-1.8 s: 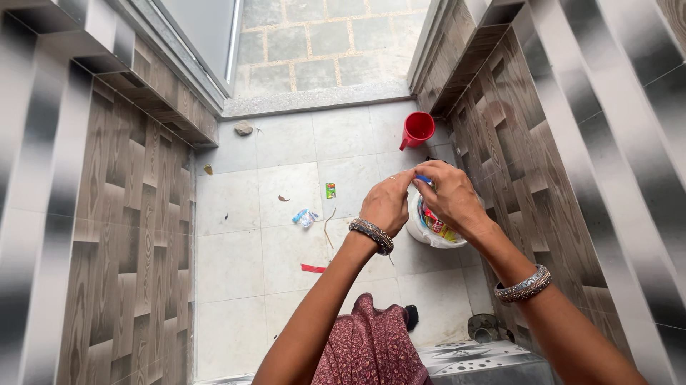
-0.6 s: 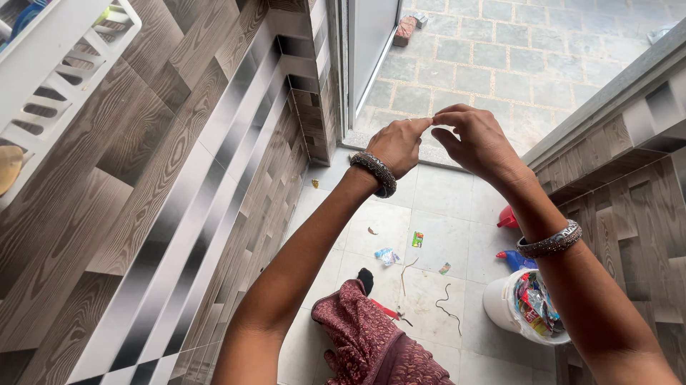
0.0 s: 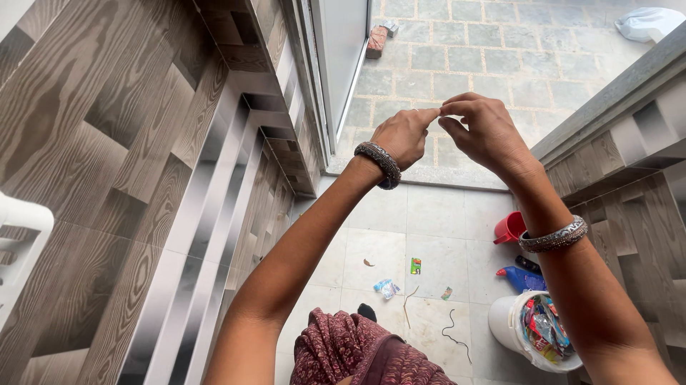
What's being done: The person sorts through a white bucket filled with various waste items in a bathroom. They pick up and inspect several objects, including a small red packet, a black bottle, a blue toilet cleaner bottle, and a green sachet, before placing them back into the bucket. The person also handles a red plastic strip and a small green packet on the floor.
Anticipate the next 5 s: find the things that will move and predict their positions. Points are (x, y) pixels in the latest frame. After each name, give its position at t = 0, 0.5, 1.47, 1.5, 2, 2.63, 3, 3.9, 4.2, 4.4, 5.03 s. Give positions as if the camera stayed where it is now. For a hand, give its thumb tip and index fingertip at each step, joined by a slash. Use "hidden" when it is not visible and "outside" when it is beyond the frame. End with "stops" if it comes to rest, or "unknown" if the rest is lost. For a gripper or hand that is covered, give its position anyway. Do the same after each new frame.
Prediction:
black spray bottle: (528, 264) (528, 264) (528, 264) (528, 264) (528, 264) (528, 264) (528, 264) (528, 264) (528, 264) (542, 247) (571, 232)
left hand: (420, 129)/(436, 112) (411, 100)/(428, 90) (557, 141)/(587, 137) (562, 143)/(592, 141) (630, 173)/(660, 174) (612, 202)/(641, 213) (584, 228)/(604, 239) (515, 269)/(520, 272) (502, 272)/(507, 275) (499, 271)/(504, 275) (520, 267)/(526, 271)
right hand: (441, 120)/(441, 116) (428, 93)/(430, 88) (585, 136)/(587, 132) (591, 139)/(593, 135) (657, 171)/(662, 169) (637, 207)/(643, 209) (604, 239)/(609, 240) (516, 276)/(517, 282) (506, 281)/(507, 294) (503, 283)/(507, 297) (526, 271)/(529, 283)

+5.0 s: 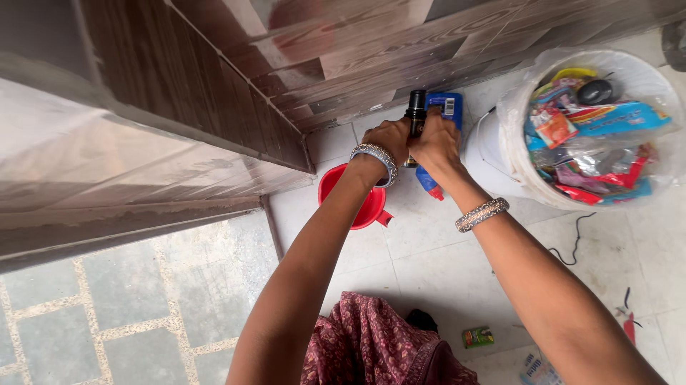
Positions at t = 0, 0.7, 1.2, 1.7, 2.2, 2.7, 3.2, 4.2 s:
black spray bottle: (415, 127) (630, 48) hidden hidden hidden hidden hidden hidden
left hand: (403, 144)/(404, 130) (682, 68)/outside unknown
right hand: (405, 132)/(427, 120) outside unknown

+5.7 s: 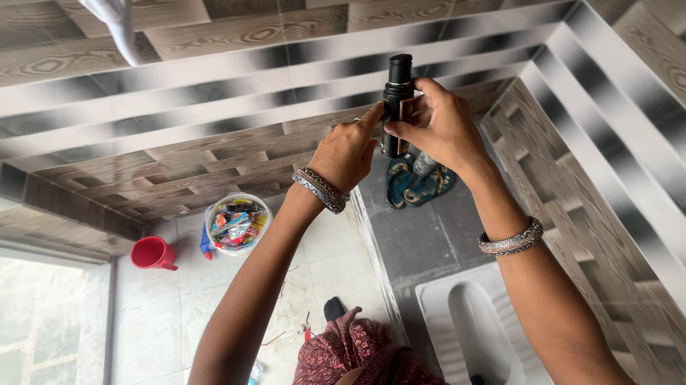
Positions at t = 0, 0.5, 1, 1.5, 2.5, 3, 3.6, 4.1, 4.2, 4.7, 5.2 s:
black spray bottle: (398, 107) (289, 33) (257, 33) (194, 98) (218, 190) (235, 199) (241, 198) (232, 206) stops
left hand: (371, 145)/(381, 102) (301, 109)/(298, 68) (273, 111)/(257, 82) (233, 156)/(215, 137) (243, 206)/(235, 199) (259, 212)/(251, 204) (262, 212)/(255, 205) (254, 216)/(246, 208) (250, 217)/(242, 208) (218, 220)/(207, 209) (196, 222)/(174, 208)
right hand: (387, 128)/(398, 96) (310, 91)/(312, 62) (275, 92)/(265, 71) (232, 137)/(216, 119) (252, 199)/(247, 187) (264, 204)/(260, 194) (271, 202)/(265, 192) (262, 202)/(257, 194) (255, 203)/(250, 197) (212, 210)/(208, 208) (180, 207)/(175, 205)

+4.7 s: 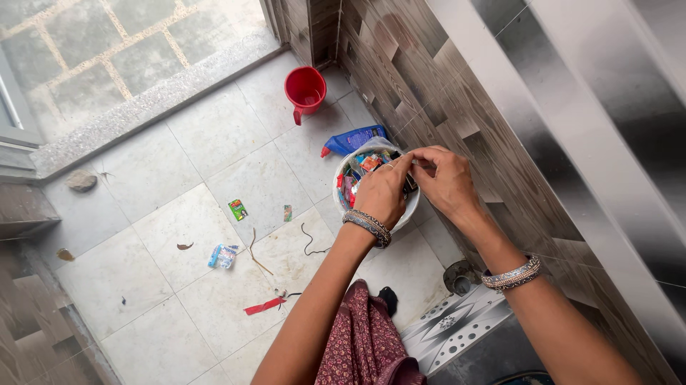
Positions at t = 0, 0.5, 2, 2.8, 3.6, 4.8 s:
left hand: (397, 185)/(409, 154) (408, 232)/(430, 168) unknown
right hand: (412, 165)/(411, 153) (440, 187)/(436, 164) unknown

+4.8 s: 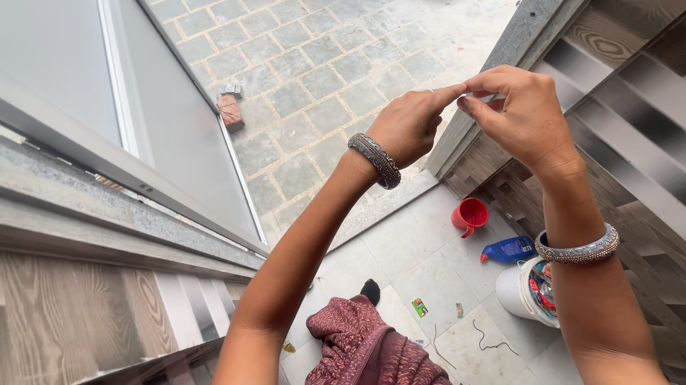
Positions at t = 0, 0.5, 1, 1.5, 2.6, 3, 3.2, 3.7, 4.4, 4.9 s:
blue toilet cleaner bottle: (509, 250) (509, 250) (509, 250) (509, 250) (509, 250) (509, 250) (509, 250) (509, 250) (515, 217) (528, 204)
left hand: (437, 117)/(464, 80) (505, 104)/(547, 75) (575, 96)/(631, 74) (604, 145)/(668, 146) (544, 229)/(572, 234) (500, 239)/(517, 241) (488, 242)/(504, 242) (482, 250)/(490, 237) (478, 252)/(485, 240) (481, 242)/(494, 234)
right hand: (463, 97)/(460, 85) (546, 86)/(547, 76) (621, 82)/(629, 72) (657, 149)/(668, 143) (564, 243)/(570, 243) (505, 244)/(510, 248) (494, 245)/(500, 250) (484, 249)/(490, 263) (482, 250)/(483, 260) (496, 241)/(492, 246)

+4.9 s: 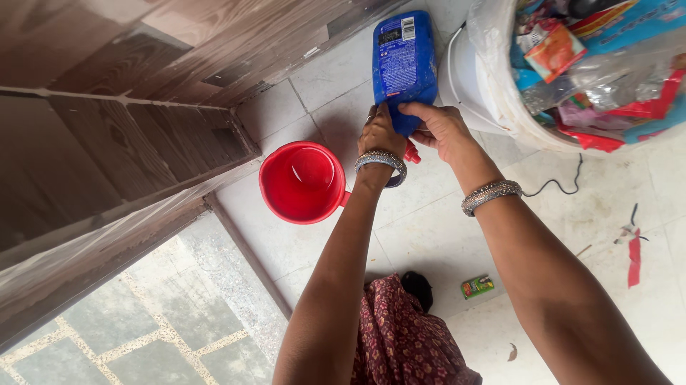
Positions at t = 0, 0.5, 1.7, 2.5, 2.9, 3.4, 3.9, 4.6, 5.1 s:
blue toilet cleaner bottle: (405, 74) (440, 45) hidden hidden hidden hidden hidden hidden hidden
left hand: (396, 135)/(381, 101) (418, 103)/(422, 60) unknown
right hand: (405, 107)/(409, 113) (462, 46)/(456, 69) unknown

